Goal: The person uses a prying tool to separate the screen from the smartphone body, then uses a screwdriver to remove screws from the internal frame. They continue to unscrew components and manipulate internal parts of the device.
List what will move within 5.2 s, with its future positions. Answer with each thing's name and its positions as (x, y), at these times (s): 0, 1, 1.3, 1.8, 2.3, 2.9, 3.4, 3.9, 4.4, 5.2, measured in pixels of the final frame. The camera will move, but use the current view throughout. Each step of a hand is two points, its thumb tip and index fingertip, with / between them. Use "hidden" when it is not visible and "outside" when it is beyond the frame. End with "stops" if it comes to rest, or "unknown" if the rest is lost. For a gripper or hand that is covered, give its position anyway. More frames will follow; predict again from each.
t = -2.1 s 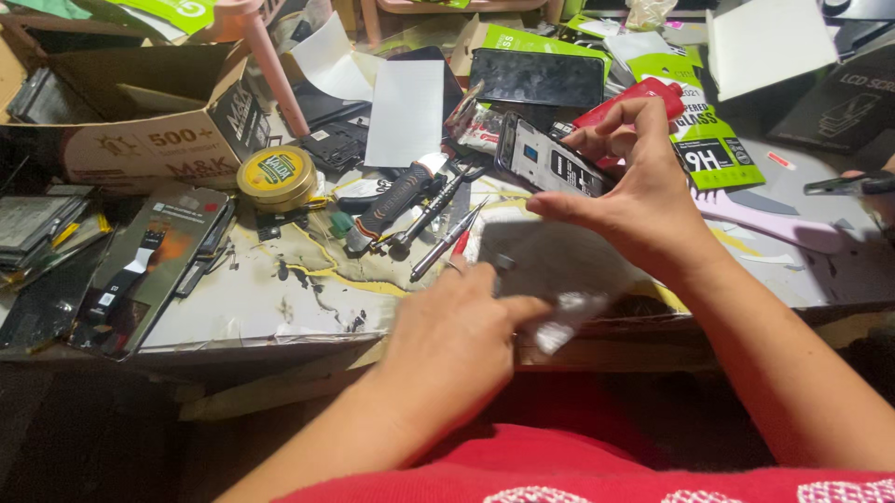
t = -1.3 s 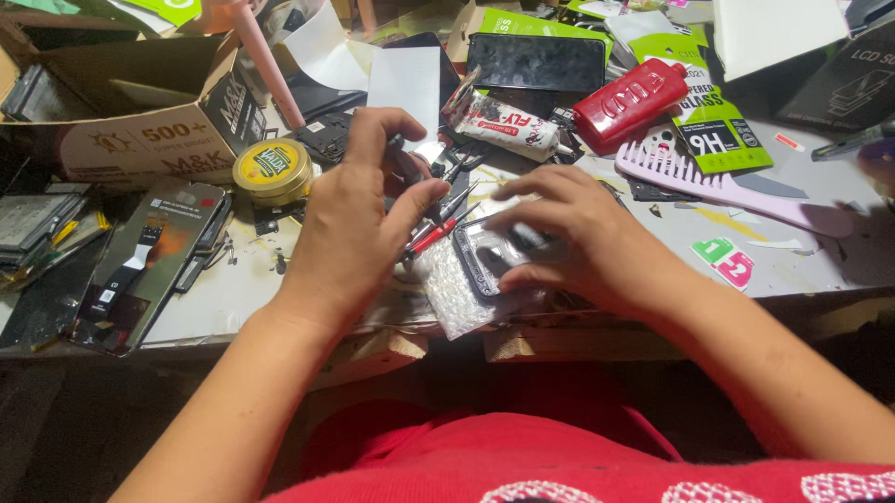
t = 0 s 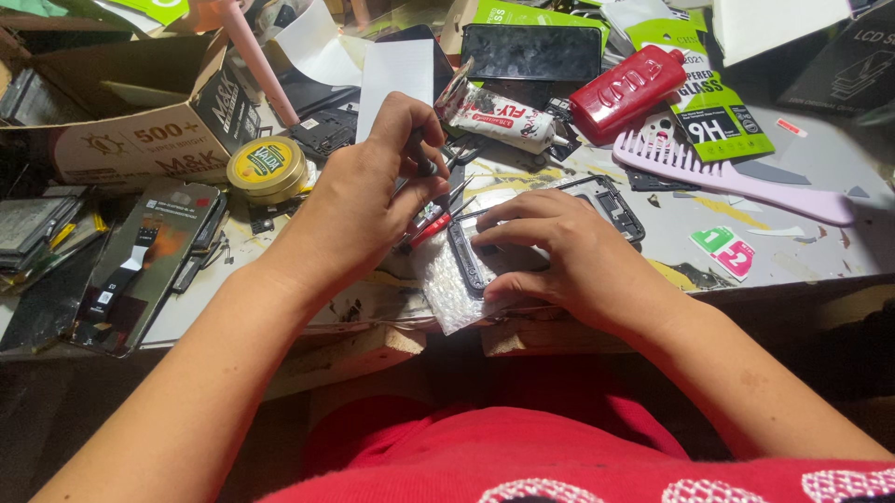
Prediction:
opened smartphone body with silver inner frame: (545, 236) (544, 236) (540, 242) (542, 244) (539, 241) (540, 241) (523, 242) (520, 237) (526, 236) (541, 237)
dark precision screwdriver: (424, 162) (452, 179) (445, 190) (448, 188) (448, 187) (449, 186) (435, 176) (442, 186) (447, 200) (456, 242)
left hand: (440, 182)/(429, 137) (455, 193)/(442, 170) (465, 192)/(431, 164) (431, 193)/(426, 182) (445, 187)/(425, 163) (448, 195)/(428, 170) (438, 186)/(417, 162) (451, 211)/(430, 173) (451, 233)/(438, 199) (448, 265)/(446, 235)
right hand: (493, 292)/(478, 243) (489, 296)/(477, 248) (488, 300)/(476, 253) (489, 302)/(477, 254) (488, 298)/(475, 251) (487, 299)/(475, 252) (480, 220)/(473, 197) (491, 228)/(479, 203) (508, 233)/(506, 225) (509, 261)/(510, 246)

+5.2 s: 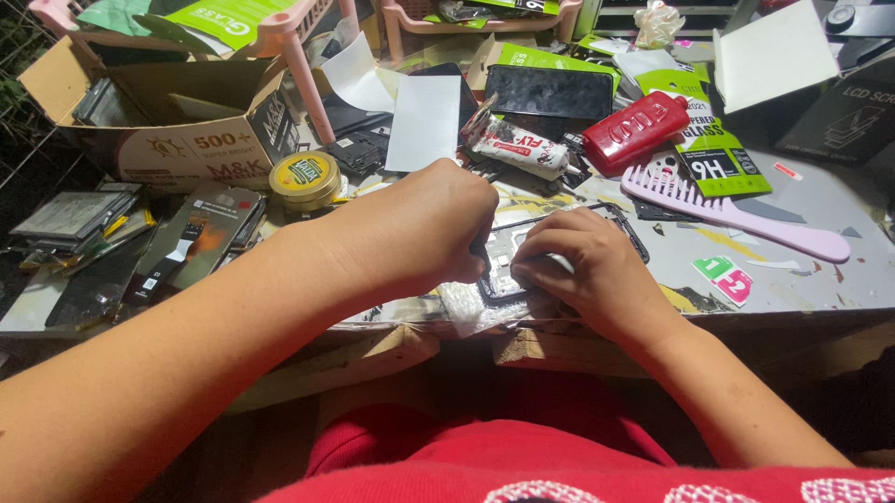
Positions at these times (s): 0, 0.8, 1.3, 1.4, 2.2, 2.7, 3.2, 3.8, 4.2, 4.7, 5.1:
dark precision screwdriver: (480, 251) hidden hidden hidden hidden hidden hidden (459, 216) (435, 220) (424, 206) (423, 235)
left hand: (471, 272)/(470, 244) (515, 269)/(513, 257) (516, 256)/(488, 242) (503, 265)/(481, 246) (491, 256)/(493, 236) (492, 258)/(484, 238) (488, 257)/(487, 231) (471, 243)/(438, 223) (447, 239)/(419, 216) (432, 224)/(408, 212) (436, 247)/(408, 237)
right hand: (525, 273)/(527, 260) (523, 274)/(524, 252) (519, 271)/(523, 254) (520, 272)/(524, 255) (520, 274)/(524, 261) (519, 271)/(525, 259) (530, 255)/(533, 244) (514, 289)/(510, 279) (499, 307)/(504, 299) (491, 326)/(494, 289) (518, 186)/(521, 181)

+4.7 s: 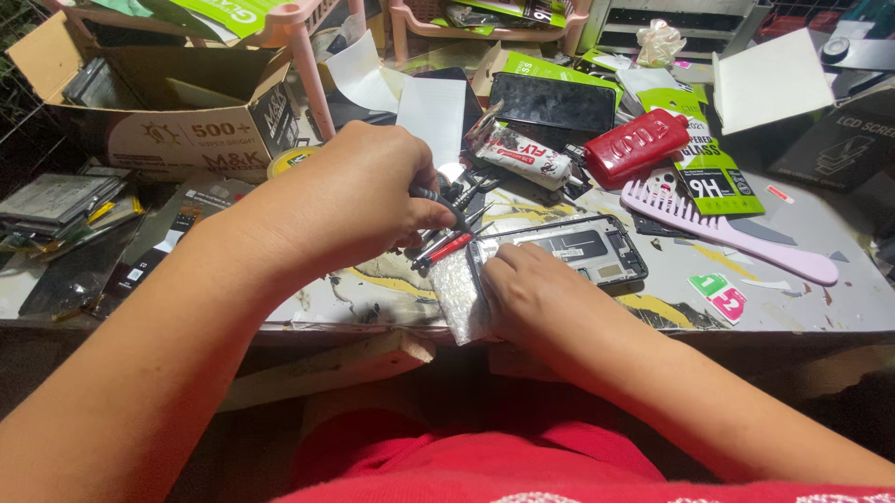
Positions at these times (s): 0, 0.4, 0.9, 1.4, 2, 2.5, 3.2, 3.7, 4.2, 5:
opened smartphone body with silver inner frame: (559, 257) (551, 263) (551, 263) (577, 252) (572, 259) (577, 260) (556, 268) (553, 265) (575, 268) (557, 264)
piece of bubble wrap: (463, 295) (463, 295) (463, 295) (508, 310) (482, 307) stops
dark precision screwdriver: (439, 205) (435, 235) (450, 239) (547, 249) (558, 261) (560, 261) hidden hidden hidden (534, 269)
left hand: (447, 224)/(421, 211) (448, 247)/(419, 237) (466, 259)/(451, 240) (550, 257)/(547, 237) (557, 261)/(552, 240) (556, 259)/(556, 241) (557, 264)/(526, 245) (550, 261)/(533, 240) (547, 265)/(534, 254) (534, 257)/(529, 240)
right hand: (496, 331)/(500, 293) (527, 192)/(529, 187) (510, 205)/(515, 195) (602, 251)/(589, 172) (612, 294)/(600, 189) (613, 296)/(602, 190) (580, 314)/(588, 216) (616, 314)/(597, 197) (615, 313)/(598, 200) (616, 298)/(605, 205)

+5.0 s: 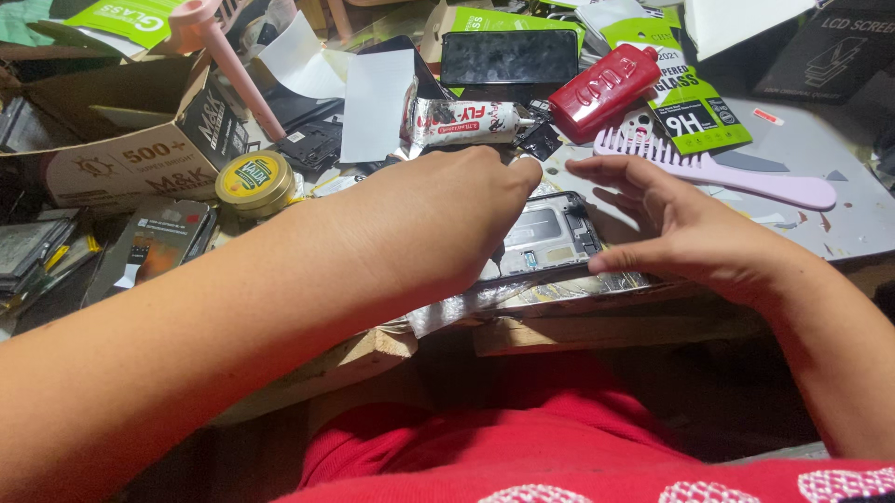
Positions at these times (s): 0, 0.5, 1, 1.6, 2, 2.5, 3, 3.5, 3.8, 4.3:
opened smartphone body with silver inner frame: (520, 243) (510, 248) (489, 252) (497, 246) stops
dark precision screwdriver: (498, 251) (494, 250) (467, 204) (526, 175) (541, 174) (541, 174) (554, 175) (536, 171) (547, 181) (548, 180)
left hand: (495, 240)/(489, 222) (486, 249)/(472, 229) (463, 213)/(432, 185) (509, 174)/(514, 160) (525, 153)/(526, 149) (526, 156)/(540, 157) (536, 163)/(563, 166) (559, 164)/(541, 133) (554, 166)/(552, 145) (547, 173)/(553, 150)
right hand: (594, 265)/(571, 168) (540, 264)/(531, 241) (496, 253)/(494, 236) (574, 262)/(569, 179) (576, 284)/(569, 195) (573, 284)/(569, 190) (575, 286)/(566, 202) stops

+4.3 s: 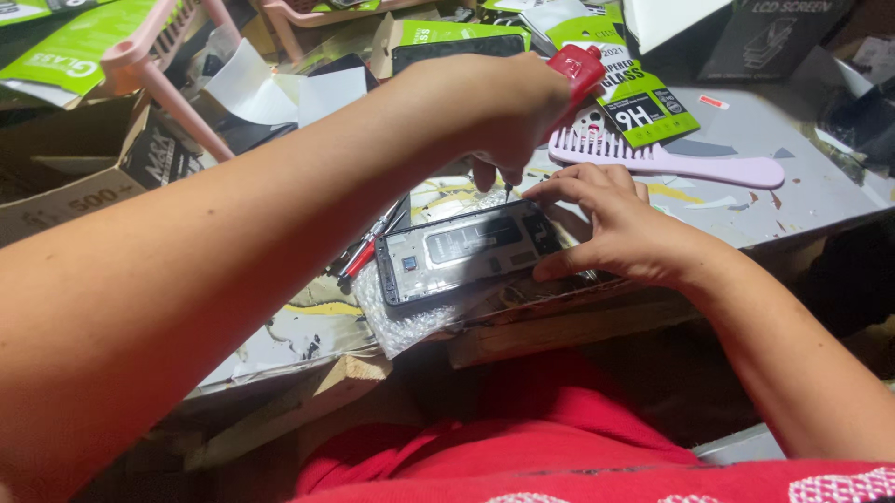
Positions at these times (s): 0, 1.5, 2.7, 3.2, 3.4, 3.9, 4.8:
dark precision screwdriver: (509, 183) (502, 185) (505, 183) (500, 179) (499, 182) (499, 184) (436, 154)
left hand: (507, 177)/(510, 153) (502, 180)/(498, 150) (508, 178)/(505, 157) (514, 173)/(503, 147) (503, 178)/(494, 151) (502, 185)/(477, 154) (432, 165)/(406, 166)
right hand: (545, 282)/(528, 203) (541, 286)/(526, 201) (546, 281)/(528, 197) (543, 282)/(526, 199) (543, 283)/(525, 200) (544, 284)/(526, 199) (479, 214)/(468, 182)

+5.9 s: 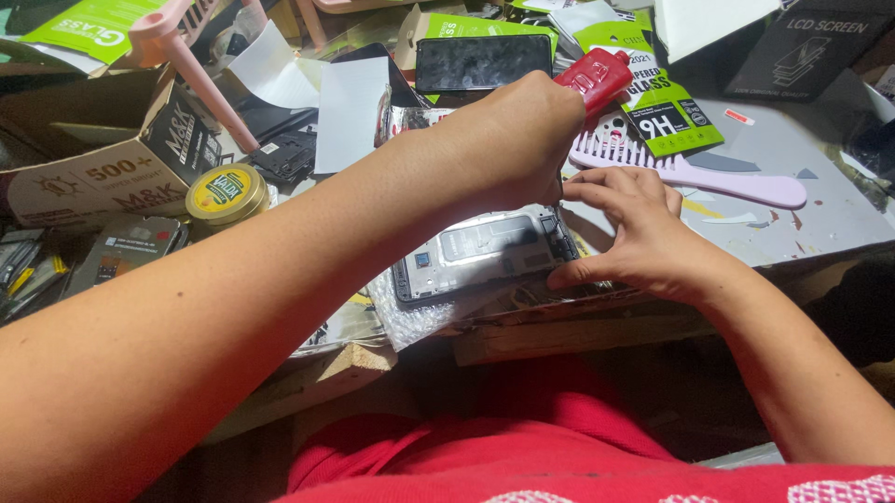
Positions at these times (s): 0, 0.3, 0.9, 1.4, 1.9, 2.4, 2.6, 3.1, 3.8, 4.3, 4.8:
dark precision screwdriver: (557, 190) (562, 190) (575, 198) (558, 203) hidden hidden hidden hidden hidden hidden hidden
left hand: (550, 194)/(546, 146) (563, 181)/(567, 156) (561, 186)/(578, 192) (589, 175)/(587, 147) (595, 174)/(603, 154) (575, 184)/(583, 162) (580, 175)/(577, 155) (569, 182)/(573, 161) (574, 176)/(570, 157) (572, 176)/(571, 161) (577, 182)/(579, 165)

